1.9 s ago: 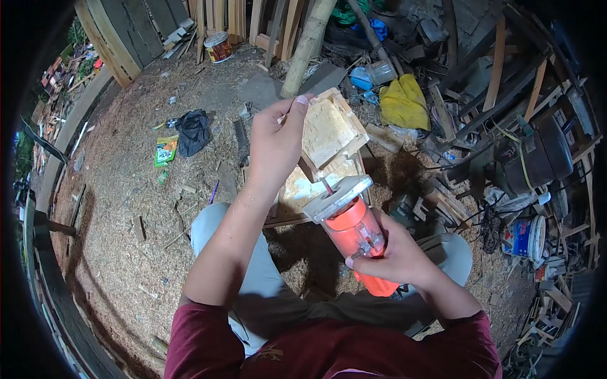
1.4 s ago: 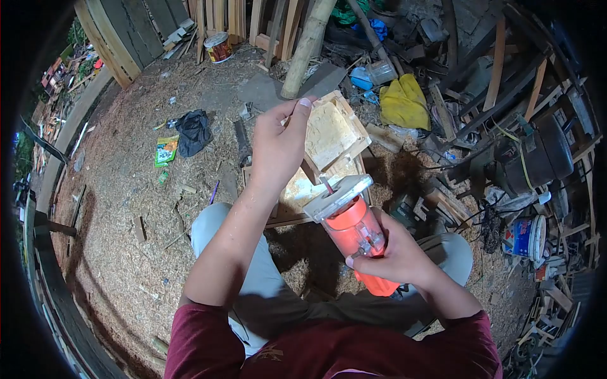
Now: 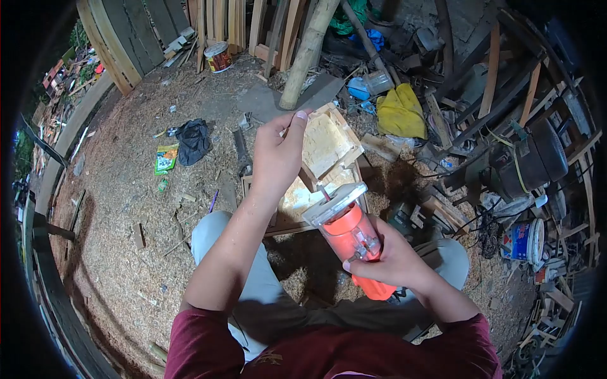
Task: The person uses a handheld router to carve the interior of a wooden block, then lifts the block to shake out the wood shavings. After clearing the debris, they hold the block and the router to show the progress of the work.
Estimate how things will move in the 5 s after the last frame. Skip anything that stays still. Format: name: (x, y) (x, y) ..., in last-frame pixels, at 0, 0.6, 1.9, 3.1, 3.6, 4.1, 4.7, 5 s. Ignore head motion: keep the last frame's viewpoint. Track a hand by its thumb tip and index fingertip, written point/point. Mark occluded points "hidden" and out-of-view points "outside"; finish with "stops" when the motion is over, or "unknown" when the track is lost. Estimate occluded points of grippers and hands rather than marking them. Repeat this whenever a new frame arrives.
orange handheld router: (354, 241) (353, 240) (353, 240) (360, 235) (372, 227) (377, 222) (390, 219) (391, 221)
square hollowed wooden block: (323, 144) (324, 145) (324, 144) (321, 139) (312, 121) (291, 110) (304, 107) (306, 108)
left hand: (302, 114)/(309, 114) (302, 114)/(310, 114) (302, 114)/(312, 115) (290, 111)/(303, 112) (286, 118)/(292, 116) (290, 121)/(254, 109) (297, 120)/(271, 97) (299, 121)/(272, 95)
right hand: (345, 267)/(348, 235) (343, 267)/(347, 234) (344, 265)/(348, 236) (347, 261)/(354, 225) (357, 249)/(365, 210) (362, 240)/(370, 204) (375, 231)/(380, 198) (375, 232)/(380, 200)

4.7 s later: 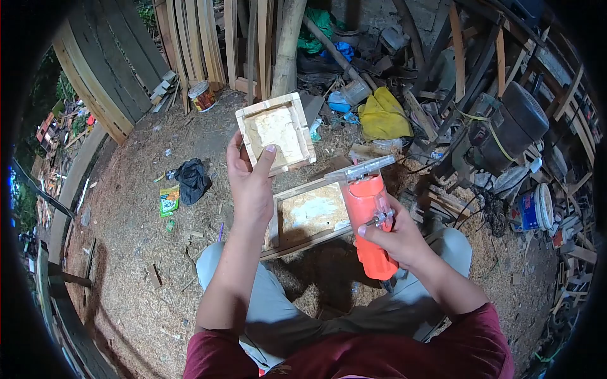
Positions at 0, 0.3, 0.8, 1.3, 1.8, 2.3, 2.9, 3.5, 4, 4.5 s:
orange handheld router: (371, 217) (372, 219) (368, 221) (368, 224) (366, 224) (366, 225) (357, 234) (350, 239) (359, 228) (377, 257)
square hollowed wooden block: (276, 134) (277, 134) (272, 137) (272, 150) (263, 153) (254, 145) (266, 155) (265, 152) (281, 161) (316, 226)
left hand: (271, 146)/(247, 130) (272, 147)/(247, 128) (270, 149)/(249, 129) (246, 148)/(263, 142) (245, 152)/(251, 149) (264, 154)/(265, 151) (263, 154)/(251, 152) (247, 140)/(254, 131) (265, 155)/(265, 152) (308, 223)/(296, 217)
right hand: (358, 230)/(360, 200) (357, 231)/(360, 202) (354, 233)/(357, 206) (355, 233)/(358, 205) (354, 232)/(357, 205) (353, 235)/(357, 207) (345, 253)/(348, 221) (340, 262)/(344, 226) (346, 244)/(350, 214) (365, 266)/(368, 246)

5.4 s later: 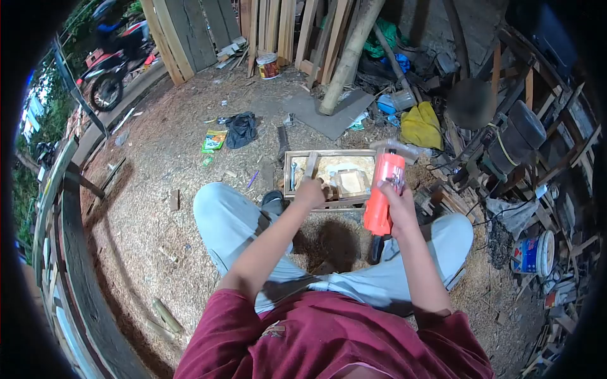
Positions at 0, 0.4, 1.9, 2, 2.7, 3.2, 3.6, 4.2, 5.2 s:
orange handheld router: (386, 189) (380, 189) (370, 227) (368, 228) (362, 227) stops
left hand: (325, 192)/(318, 186) (323, 173)/(319, 161) (342, 203)/(348, 166) (341, 200)/(351, 165) stops
right hand: (380, 182)/(383, 179) (369, 183)/(376, 176) (359, 227)/(367, 222) (357, 229)/(366, 222) (352, 228)/(360, 223) stops

